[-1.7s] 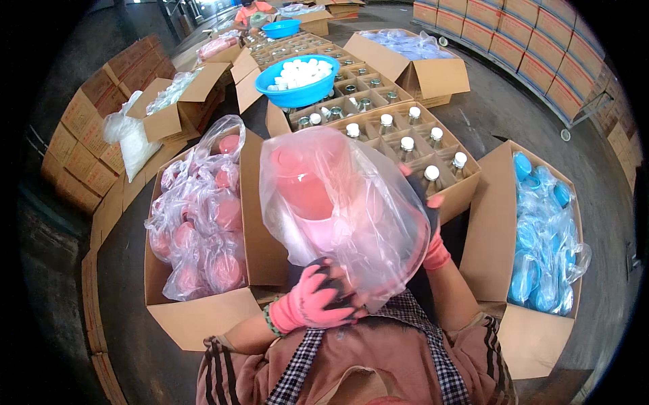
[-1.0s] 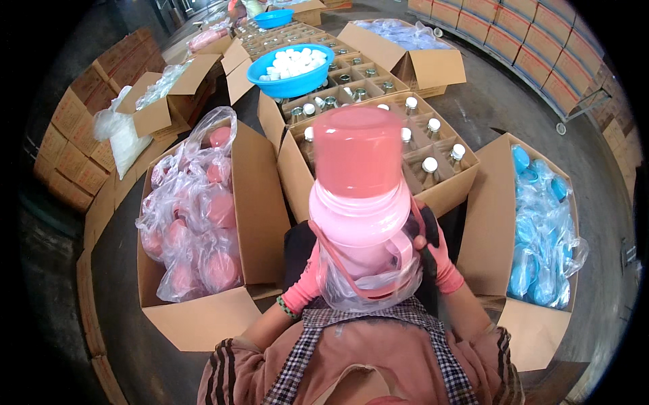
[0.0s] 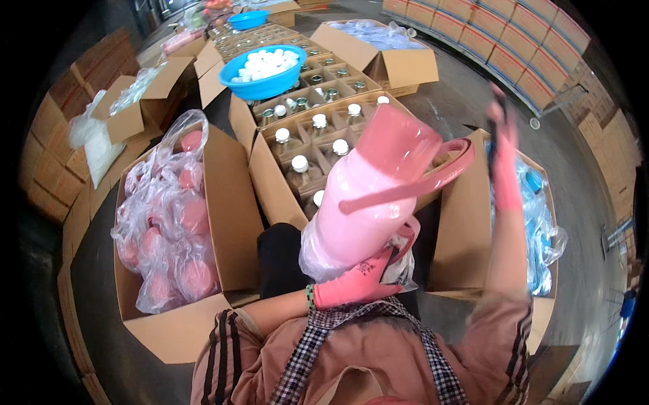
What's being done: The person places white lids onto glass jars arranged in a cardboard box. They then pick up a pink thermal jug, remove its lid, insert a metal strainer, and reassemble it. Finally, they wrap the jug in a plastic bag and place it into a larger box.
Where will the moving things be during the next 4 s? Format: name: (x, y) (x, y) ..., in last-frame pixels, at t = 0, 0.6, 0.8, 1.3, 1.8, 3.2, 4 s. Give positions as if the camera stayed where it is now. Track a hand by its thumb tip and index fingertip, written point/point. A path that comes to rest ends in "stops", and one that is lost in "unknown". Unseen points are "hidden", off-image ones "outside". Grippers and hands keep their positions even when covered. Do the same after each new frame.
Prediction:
pink thermos jug body: (365, 202) (370, 214) (378, 216) (380, 229) (380, 219) (376, 234) (358, 226)
clear plastic bag: (335, 258) (315, 242) (320, 240) (316, 241) (319, 237) (306, 240) (314, 252)
left hand: (398, 288)/(393, 249) (372, 297)/(377, 282) (376, 290)/(380, 277) (371, 294)/(375, 282) (362, 289)/(365, 270) (329, 287)/(327, 273) (303, 281)/(298, 241)
right hand: (487, 118)/(482, 107) (439, 183)/(438, 123) (450, 181)/(458, 153) (460, 175)/(458, 183) (385, 305)/(370, 278) (456, 237)/(462, 183) (381, 240)/(370, 229)

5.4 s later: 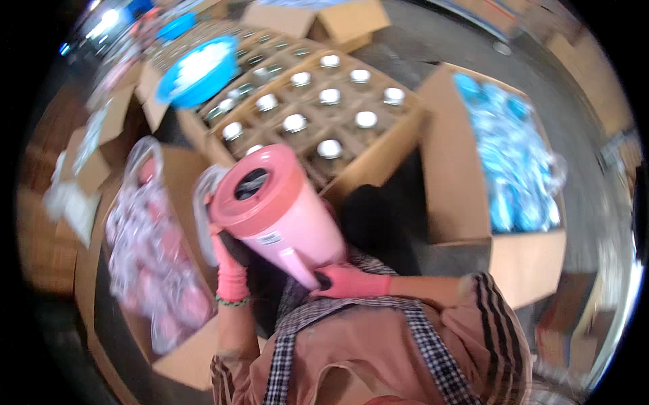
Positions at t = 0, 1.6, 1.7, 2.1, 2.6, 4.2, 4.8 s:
pink thermos jug body: (299, 231) (310, 231) (308, 226) (312, 239) (294, 226) stops
round pink thermos base cap with black center: (256, 188) (294, 181) (290, 175) (297, 187) (261, 172) (258, 194) (259, 189)
left hand: (225, 220)/(217, 199) (221, 178)/(235, 164) (240, 186)/(247, 168) (249, 194)/(247, 176) (207, 172)/(233, 168) (279, 250)/(238, 231) (260, 253)/(225, 215)
right hand: (314, 295)/(315, 275) (343, 188)/(349, 161) (323, 165)/(317, 153) (345, 146)/(313, 151) (300, 139)/(288, 151) (262, 186)/(236, 171) (267, 190)/(247, 172)

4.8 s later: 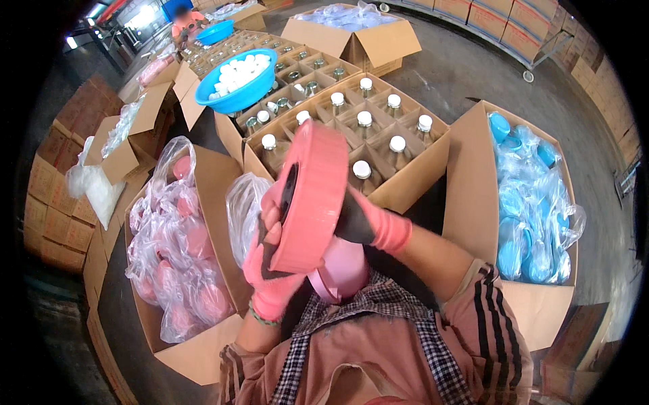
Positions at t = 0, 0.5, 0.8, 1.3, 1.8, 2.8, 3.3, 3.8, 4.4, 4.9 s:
pink thermos jug body: (341, 271) (341, 271) (341, 271) (341, 271) (341, 271) (317, 239) (318, 240) (316, 238) (319, 239) (321, 239)
round pink thermos base cap with black center: (306, 197) (262, 188) (248, 186) (236, 190) (220, 211) (237, 225) (228, 231) (266, 163) (303, 189) (299, 181)
silver glass thermos liner: hidden hidden hidden hidden (327, 131) (285, 156) (289, 193) (301, 199) hidden hidden
right hand: (316, 199)/(296, 180) (349, 177)/(351, 173) (335, 196)/(335, 190) (324, 196)/(323, 190) (339, 90)/(350, 80) (308, 153)/(319, 119) (320, 204)/(315, 174) (313, 90)/(283, 111) (337, 151)/(319, 151) (337, 156)/(329, 147)

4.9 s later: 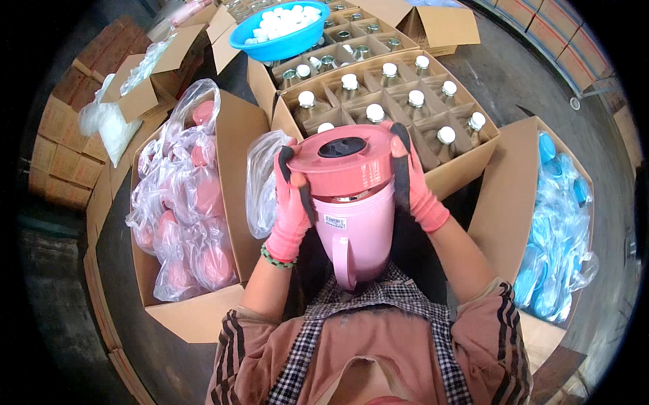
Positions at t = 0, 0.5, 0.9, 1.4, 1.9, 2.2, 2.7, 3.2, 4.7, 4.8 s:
pink thermos jug body: (355, 231) (350, 222) (350, 222) (355, 237) (357, 250) (359, 253) (363, 253) (343, 252) (363, 243) (360, 245)
round pink thermos base cap with black center: (342, 157) (251, 128) (289, 140) (342, 169) (347, 186) (347, 185) (349, 185) (329, 173) (357, 165) (349, 168)
left hand: (295, 183)/(293, 143) (232, 160)/(230, 145) (264, 162)/(241, 145) (300, 198)/(300, 160) (330, 260)/(297, 173) (327, 245)/(309, 190) (335, 246)/(328, 213) (257, 198)/(276, 150) (309, 180)/(315, 172) (304, 176)/(306, 160)
right hand: (393, 138)/(382, 124) (346, 201)/(340, 168) (374, 98)/(354, 105) (390, 135)/(372, 130) (386, 208)/(389, 151) (391, 232)/(394, 183) (392, 230)/(384, 189) (383, 209)/(388, 179) (399, 123)/(393, 117) (382, 137)/(376, 135)

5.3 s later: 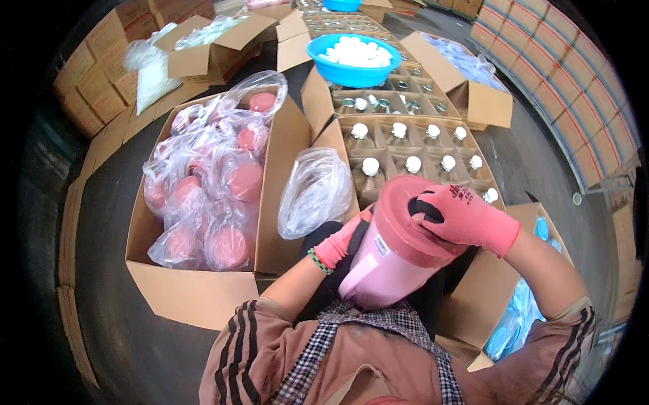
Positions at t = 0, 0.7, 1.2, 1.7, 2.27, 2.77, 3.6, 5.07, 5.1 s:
pink thermos jug body: (383, 268) (385, 265) (383, 267) (384, 270) (392, 259) (391, 263) (391, 263) (429, 223) (433, 219)
round pink thermos base cap with black center: (421, 220) (413, 218) (416, 223) (418, 226) (419, 206) (409, 210) (397, 214) (501, 213) (504, 217)
clear plastic bag: (315, 190) (315, 190) (315, 190) (315, 190) (323, 175) (420, 162) (404, 212) (468, 219) (475, 220)
left hand: (376, 208)/(392, 203) (360, 221)/(382, 206) (363, 221)/(381, 207) (366, 217)/(381, 209) (308, 168)/(307, 163) (308, 99)/(327, 95) (308, 269)/(311, 255) (336, 347)/(349, 321) (345, 352)/(358, 324)
right hand: (420, 218)/(425, 211) (436, 223)/(427, 219) (423, 226)/(423, 219) (419, 226)/(423, 225) (448, 212)/(437, 193) (456, 235)/(452, 208) (430, 267)/(432, 249) (448, 195)/(455, 179) (455, 192)/(462, 175)

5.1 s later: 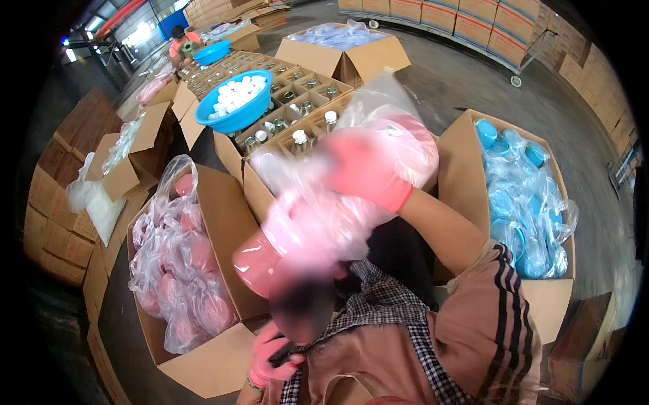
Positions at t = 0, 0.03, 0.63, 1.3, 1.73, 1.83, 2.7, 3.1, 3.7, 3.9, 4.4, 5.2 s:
pink thermos jug body: (330, 208) (328, 203) (284, 252) (283, 247) (275, 249) (283, 249) (374, 192) (520, 179) (501, 173) (452, 147) (360, 193) (371, 193)
clear plastic bag: (340, 187) (343, 184) (329, 255) (302, 251) (297, 254) (301, 254) (388, 179) (514, 184) (509, 186) (454, 154) (360, 187) (369, 186)
blue thermos jug in plastic wrap: (505, 249) (505, 249) (505, 249) (505, 249) (503, 253) (500, 252) (548, 323) outside (470, 382) (453, 367) (456, 374) (439, 350)
left hand: (301, 350)/(304, 324) (310, 351)/(317, 323) (235, 290)/(221, 275) (205, 266)/(187, 253) (199, 263)/(177, 248) (203, 263)/(175, 247) (367, 60)/(385, 46) unknown
right hand: (326, 176)/(324, 159) (326, 171)/(325, 152) (317, 307)/(303, 278) (504, 230)/(514, 224) (504, 248)/(514, 230) (500, 251)/(509, 237) unknown

